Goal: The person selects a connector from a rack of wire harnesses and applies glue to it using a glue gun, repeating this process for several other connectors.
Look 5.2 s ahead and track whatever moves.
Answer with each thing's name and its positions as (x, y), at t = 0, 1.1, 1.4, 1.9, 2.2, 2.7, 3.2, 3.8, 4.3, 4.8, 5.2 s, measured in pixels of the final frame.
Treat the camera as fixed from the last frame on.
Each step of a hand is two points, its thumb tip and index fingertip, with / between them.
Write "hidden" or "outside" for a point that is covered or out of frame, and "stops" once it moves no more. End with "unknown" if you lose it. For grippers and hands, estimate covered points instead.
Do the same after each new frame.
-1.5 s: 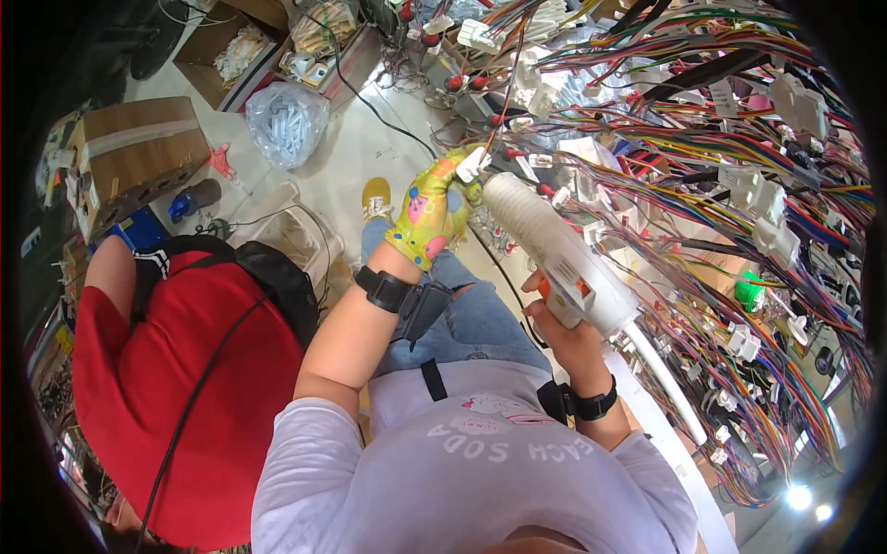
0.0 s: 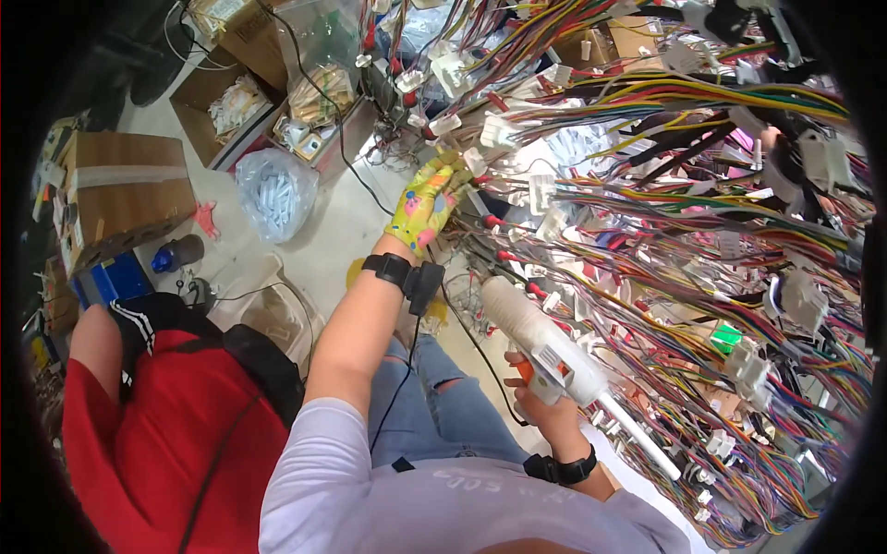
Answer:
white hot glue gun: (545, 342) (532, 332) (529, 335) (524, 339) (527, 342) (529, 347) (523, 340) (525, 351) (524, 353) (512, 348) (515, 345)
white connector with pink and white wires: hidden (460, 181) (453, 187) (448, 196) (440, 201) (423, 204) (419, 269) (440, 283) (437, 271) (439, 279) (443, 277)
left hand: (445, 175)/(452, 159) (451, 192)/(470, 173) (458, 203)/(462, 180) (456, 205)/(451, 186) (438, 203)/(431, 169) (432, 214)/(425, 196) (418, 262)/(433, 255) (431, 287)/(443, 271) (435, 283)/(435, 263) (439, 286)/(436, 267) (444, 283)/(440, 265)

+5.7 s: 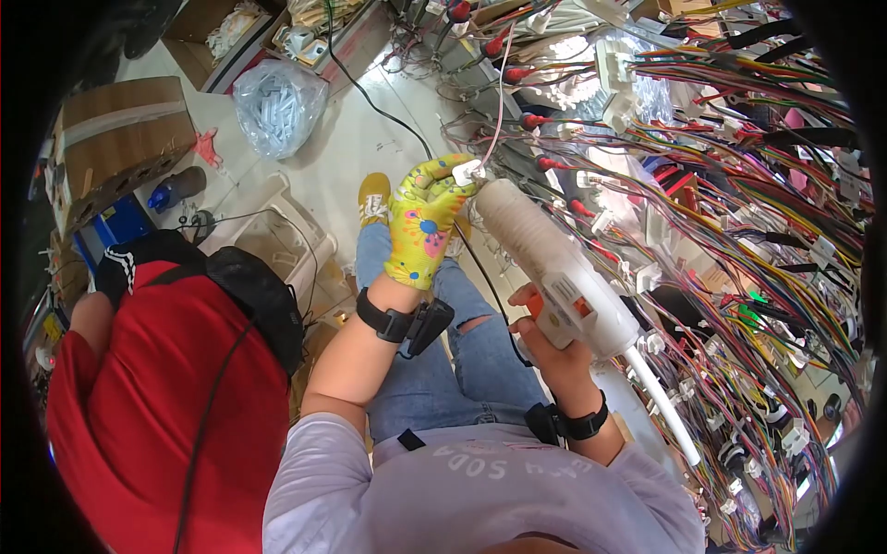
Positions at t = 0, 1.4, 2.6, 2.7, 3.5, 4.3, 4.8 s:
white hot glue gun: (557, 267) (565, 261) (606, 281) (599, 273) (601, 307) (611, 316) (615, 306)
white connector with pink and white wires: (468, 172) (468, 170) hidden hidden (478, 136) (478, 126) (483, 129)
left hand: (472, 181)/(464, 159) (473, 178)/(466, 157) (482, 147)/(492, 132) (475, 145)/(484, 132) (469, 146)/(477, 134) (467, 134)/(470, 126) (464, 139)/(473, 135)
right hand: (522, 328)/(535, 284) (530, 323)/(539, 281) (570, 362)/(589, 319) (566, 358)/(580, 321) (564, 358)/(587, 328) (573, 379)/(595, 341) (565, 383)/(586, 341)

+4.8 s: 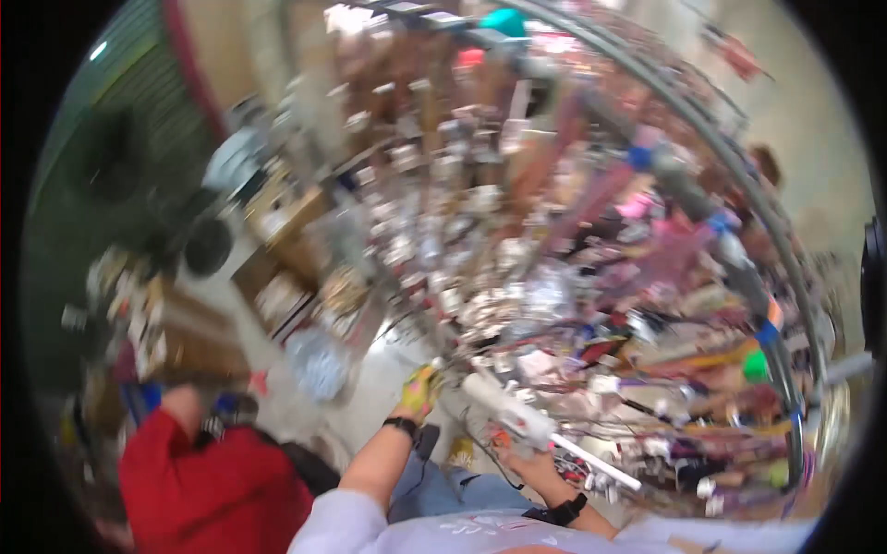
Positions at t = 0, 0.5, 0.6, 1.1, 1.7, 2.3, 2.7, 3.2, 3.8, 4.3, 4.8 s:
white hot glue gun: (510, 411) (506, 405) (503, 406) (499, 408) (484, 404) stops
right hand: (502, 461)/(507, 437) (498, 448)/(504, 421) (499, 447)/(499, 420) (490, 448)/(490, 423) (476, 437)/(476, 411) stops

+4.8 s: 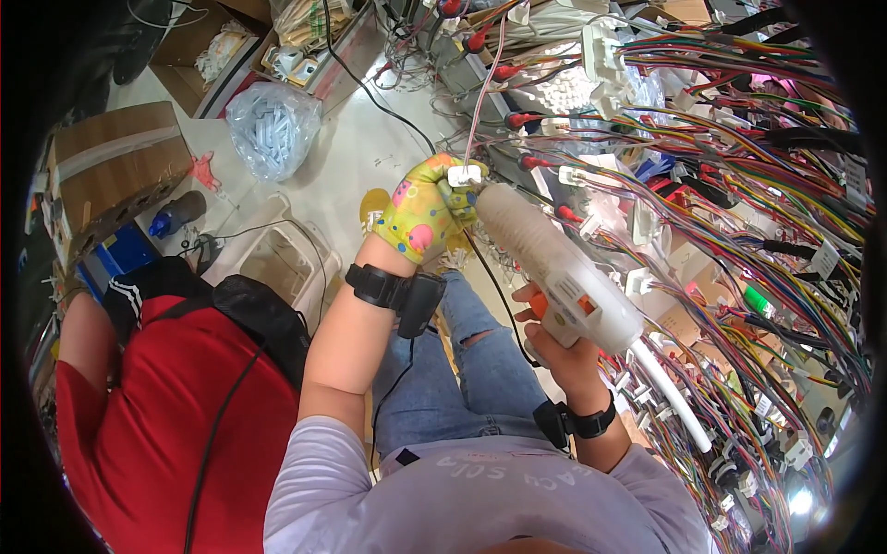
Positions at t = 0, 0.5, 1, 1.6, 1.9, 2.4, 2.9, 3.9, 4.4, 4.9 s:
white hot glue gun: (559, 267) (563, 272) (596, 285) (614, 289) (623, 285) (618, 281) (617, 287) (578, 298) stops
white connector with pink and white wires: (464, 175) (465, 146) hidden hidden hidden hidden hidden hidden hidden hidden
white connector with red and purple wires: hidden hidden hidden hidden hidden hidden (524, 151) (499, 193) stops
left hand: (440, 155)/(474, 166) (451, 144)/(466, 136) (417, 110)/(412, 101) (524, 90)/(522, 70) (546, 107)/(551, 93) (527, 48)/(536, 39) (505, 142)/(526, 134) (500, 202)/(494, 176) stops
right hand: (531, 330)/(539, 280) (536, 331)/(546, 282) (550, 347)/(568, 292) (559, 349)/(585, 294) (565, 346)/(591, 291) (564, 340)/(590, 285) (561, 348)/(587, 289) (538, 355)/(550, 309) (542, 354)/(560, 308) (543, 355)/(557, 312)

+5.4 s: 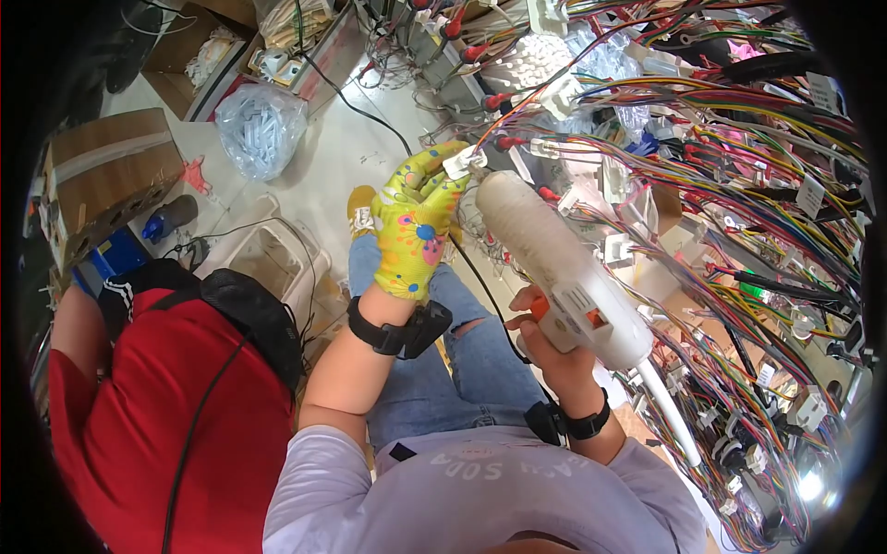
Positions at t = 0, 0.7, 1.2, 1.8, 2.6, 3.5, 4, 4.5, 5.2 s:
white connector with red and purple wires: (464, 162) (463, 164) (463, 163) (463, 163) (462, 162) (446, 162) (454, 169) stops

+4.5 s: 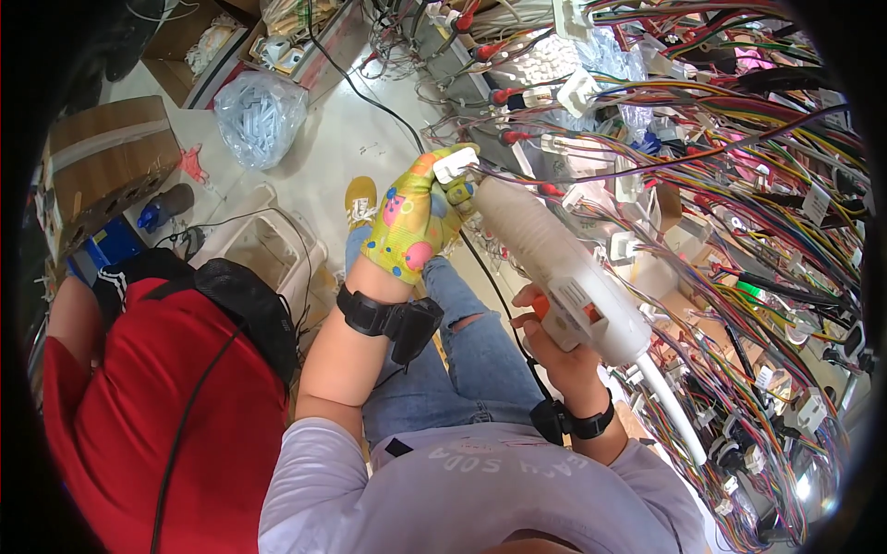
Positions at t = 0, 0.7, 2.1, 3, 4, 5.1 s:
white hot glue gun: (561, 270) (559, 271) (556, 273) (575, 248) (569, 220) (552, 272)
left hand: (435, 160)/(461, 157) (440, 154)/(465, 152) (440, 152)/(468, 153) (443, 74)/(447, 65) (496, 82)/(502, 76) (391, 176)/(402, 151)
right hand: (529, 329)/(539, 282) (526, 330)/(535, 282) (526, 332)/(534, 286) (534, 315)/(538, 259) (528, 282)/(540, 225) (521, 341)/(522, 285)

